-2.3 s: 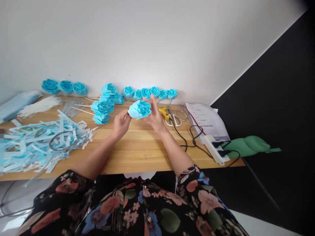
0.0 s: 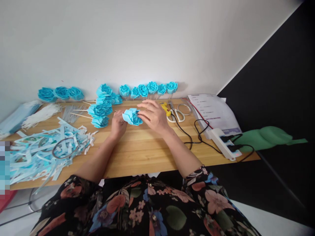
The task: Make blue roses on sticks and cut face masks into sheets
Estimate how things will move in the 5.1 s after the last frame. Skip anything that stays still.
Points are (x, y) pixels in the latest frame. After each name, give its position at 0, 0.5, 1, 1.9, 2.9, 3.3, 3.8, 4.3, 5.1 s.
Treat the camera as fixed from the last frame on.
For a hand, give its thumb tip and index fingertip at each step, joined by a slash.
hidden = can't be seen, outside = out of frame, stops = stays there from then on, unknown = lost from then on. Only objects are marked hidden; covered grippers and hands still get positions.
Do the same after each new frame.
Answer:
blue rose on a stick: (133, 117) (134, 115) (133, 116) (134, 117) (137, 118) (143, 112) (107, 61) (122, 102) (134, 138)
left hand: (129, 116)/(129, 121) (128, 117)/(128, 122) (129, 117)/(129, 121) (130, 117)/(132, 120) (133, 118)/(136, 118) (131, 115)/(132, 117) (95, 83)/(99, 88) unknown
right hand: (138, 114)/(136, 116) (142, 112)/(139, 114) (140, 113)/(138, 114) (140, 113)/(136, 114) (131, 129)/(131, 105) (135, 123)/(138, 105) (134, 122)/(133, 119) (136, 119)/(134, 117) (140, 115)/(137, 113)

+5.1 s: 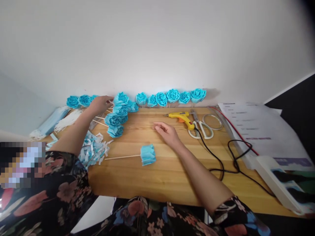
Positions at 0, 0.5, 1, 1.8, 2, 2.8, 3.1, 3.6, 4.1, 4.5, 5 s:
blue rose on a stick: (121, 100) (109, 89) (127, 118) (150, 131) (147, 127) (145, 125) (145, 131) (144, 129) (139, 135) (142, 143) (146, 143)
left hand: (111, 104)/(114, 103) (108, 98)/(111, 100) (126, 121)/(131, 118) (141, 129)/(144, 128) (139, 128)/(140, 130) (137, 126)/(137, 130) (137, 128)/(139, 131) (137, 128)/(139, 131) (123, 137)/(127, 133) (130, 146)/(132, 144) (121, 136)/(124, 134)
right hand: (156, 128)/(153, 124) (155, 127)/(152, 125) (154, 129)/(152, 120) (143, 142)/(147, 122) (150, 145)/(150, 117) (160, 134)/(152, 116) (144, 146)/(149, 115) (146, 142)/(149, 116) (157, 127)/(155, 116) (155, 130)/(151, 123) (156, 129)/(153, 127)

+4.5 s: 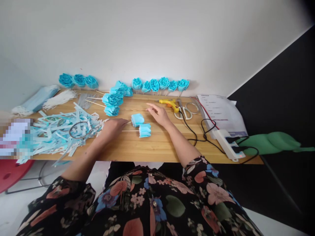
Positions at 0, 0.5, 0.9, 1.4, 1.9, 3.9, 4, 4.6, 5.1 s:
blue rose on a stick: (110, 100) (110, 100) (110, 100) (97, 84) (107, 86) (133, 107) stops
blue rose on a stick: (112, 110) (112, 110) (112, 110) (112, 110) (112, 110) (112, 110) (111, 108) (108, 93) (119, 94)
left hand: (126, 123)/(127, 123) (119, 112)/(121, 112) (99, 100)/(102, 98) (90, 90)/(92, 94) (103, 99)/(106, 104) (100, 105)/(104, 104) unknown

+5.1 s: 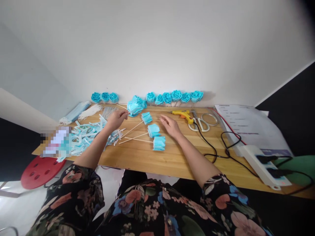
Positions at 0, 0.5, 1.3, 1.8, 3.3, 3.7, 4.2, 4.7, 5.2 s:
blue rose on a stick: (135, 107) (138, 114) (144, 120) stops
blue rose on a stick: (133, 108) (133, 108) (133, 108) (132, 109) (146, 114) (146, 113) (134, 114) stops
left hand: (127, 114)/(127, 118) (137, 125)/(135, 121) (123, 109)/(127, 104) (125, 107)/(127, 105) (139, 119)/(142, 121) (132, 116)/(134, 120) (125, 117)/(126, 117) (129, 105)/(130, 103) (128, 98)/(128, 99)
right hand: (161, 120)/(159, 116) (161, 120)/(158, 117) (161, 120)/(158, 119) (161, 120)/(158, 119) (158, 125)/(160, 105) (157, 126)/(158, 105) (161, 117)/(159, 111) (161, 118)/(159, 115) (161, 119)/(158, 117)

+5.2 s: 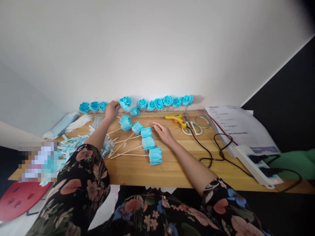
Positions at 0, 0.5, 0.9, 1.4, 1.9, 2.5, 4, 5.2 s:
blue rose on a stick: (125, 103) (134, 110) (140, 115) (140, 120) (143, 121) (145, 124) (145, 124) (142, 126)
left hand: (119, 106)/(120, 107) (123, 118)/(124, 119) (131, 123)/(131, 122) (132, 126)/(132, 126) (136, 128)/(135, 133) (138, 131)/(136, 135) (137, 130)/(137, 136) (140, 131)/(138, 134)
right hand: (154, 126)/(151, 124) (156, 125)/(150, 118) (151, 131)/(148, 122) (153, 128)/(154, 131) (153, 127)/(153, 130) (152, 127)/(152, 126) (150, 129)/(155, 115) (149, 130)/(153, 126)

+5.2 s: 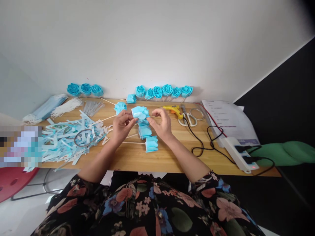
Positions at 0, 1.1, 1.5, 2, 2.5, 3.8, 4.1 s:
blue rose on a stick: (140, 113) (143, 113) (135, 114) (148, 115) (145, 114) (141, 113) (138, 112)
left hand: (138, 118)/(135, 122) (140, 120)/(139, 123) (129, 115)/(128, 120) (138, 121)/(136, 120) (135, 119)/(134, 119) (140, 120)/(133, 121) (137, 118)/(131, 120)
right hand: (148, 118)/(151, 114) (145, 118)/(148, 120) (143, 126)/(153, 98) (143, 124)/(146, 111) (142, 128)/(149, 100) (142, 124)/(140, 123) (143, 123)/(142, 124)

